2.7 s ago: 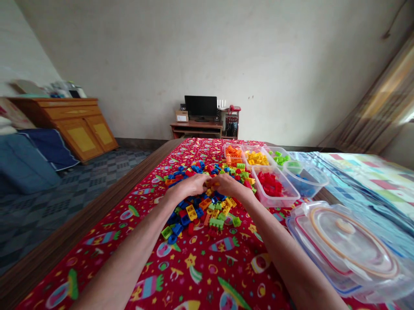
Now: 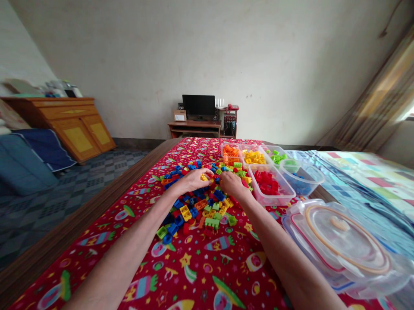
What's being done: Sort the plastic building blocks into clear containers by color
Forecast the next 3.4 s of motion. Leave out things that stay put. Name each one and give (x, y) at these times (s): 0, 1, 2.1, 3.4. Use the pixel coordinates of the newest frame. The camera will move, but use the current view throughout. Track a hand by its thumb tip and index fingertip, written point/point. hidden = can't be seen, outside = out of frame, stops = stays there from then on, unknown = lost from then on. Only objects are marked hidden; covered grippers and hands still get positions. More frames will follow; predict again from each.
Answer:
handful of yellow blocks: (204, 177) (213, 179) (253, 152) hidden
left hand: (211, 183)/(213, 177) (211, 162)/(215, 156) (215, 177)/(220, 179) (216, 188)/(222, 187)
right hand: (223, 182)/(220, 181) (207, 169)/(210, 170) (247, 134)/(252, 134) (224, 183)/(223, 183)

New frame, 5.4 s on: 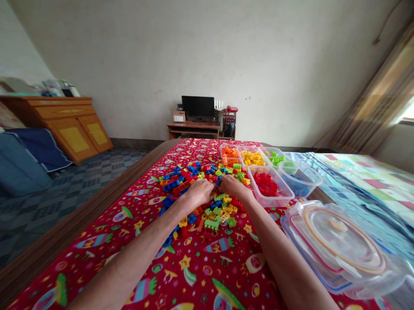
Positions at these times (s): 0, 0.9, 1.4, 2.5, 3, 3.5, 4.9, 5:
handful of yellow blocks: hidden hidden hidden (221, 174) (256, 155) (253, 157) hidden hidden
left hand: (211, 196)/(211, 192) (216, 182)/(217, 179) (209, 179)/(213, 177) (210, 170)/(213, 164) (209, 184)/(212, 177) (209, 184)/(211, 178) stops

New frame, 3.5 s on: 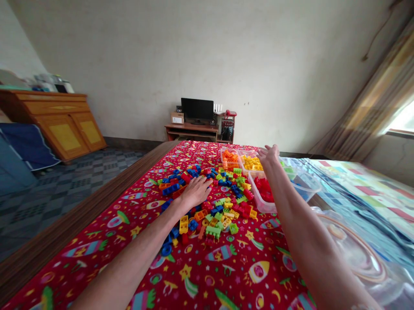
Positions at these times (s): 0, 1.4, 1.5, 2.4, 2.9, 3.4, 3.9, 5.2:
left hand: (210, 188)/(212, 182) (210, 189)/(212, 185) (210, 189)/(212, 185) (205, 192)/(210, 192) (201, 184)/(205, 183) (206, 189)/(207, 186) (209, 190)/(205, 191) (209, 176)/(212, 165)

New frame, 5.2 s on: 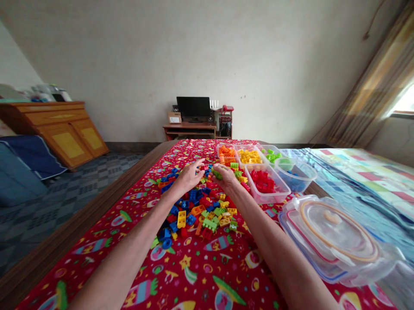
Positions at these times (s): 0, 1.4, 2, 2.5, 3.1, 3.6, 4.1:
left hand: (204, 172)/(206, 161) (196, 183)/(202, 184) (202, 189)/(201, 188) (202, 189)/(203, 187) (207, 173)/(205, 172) (211, 173)/(213, 174) (204, 176)/(207, 176)
right hand: (213, 166)/(216, 166) (217, 161)/(218, 162) (213, 163)/(213, 165) (211, 164)/(213, 166) (212, 167)/(210, 168) (208, 169)/(207, 165) (213, 168)/(213, 166)

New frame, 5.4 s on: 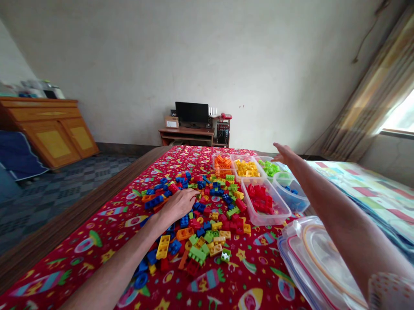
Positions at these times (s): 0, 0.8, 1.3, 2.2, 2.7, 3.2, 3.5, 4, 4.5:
handful of red blocks: hidden hidden hidden hidden hidden (211, 195) (222, 192) (204, 206) (182, 222)
pile of mixed-color building blocks: (194, 219) (187, 228) (191, 215) (197, 215) (197, 211) stops
left hand: (194, 197)/(200, 194) (170, 198)/(178, 187) (153, 286)/(153, 233) (187, 186)/(192, 178) (177, 194)/(180, 187) (184, 191)/(187, 183) (180, 189)/(184, 184) (181, 215)/(185, 204) (175, 200)/(176, 194)

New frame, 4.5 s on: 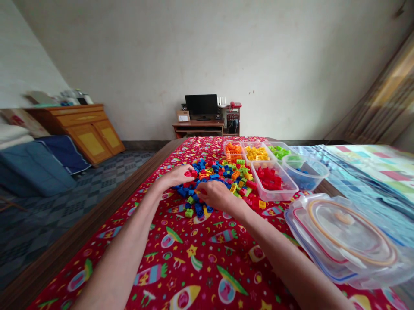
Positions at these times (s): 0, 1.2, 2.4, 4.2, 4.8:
handful of red blocks: (201, 195) (204, 188) (214, 185) (268, 180) hidden
left hand: (193, 179)/(194, 175) (193, 185)/(193, 185) (210, 162)/(219, 159) (204, 186)/(208, 188) (215, 183)/(223, 181)
right hand: (200, 195)/(200, 193) (201, 182)/(198, 186) (215, 168)/(211, 171) unknown

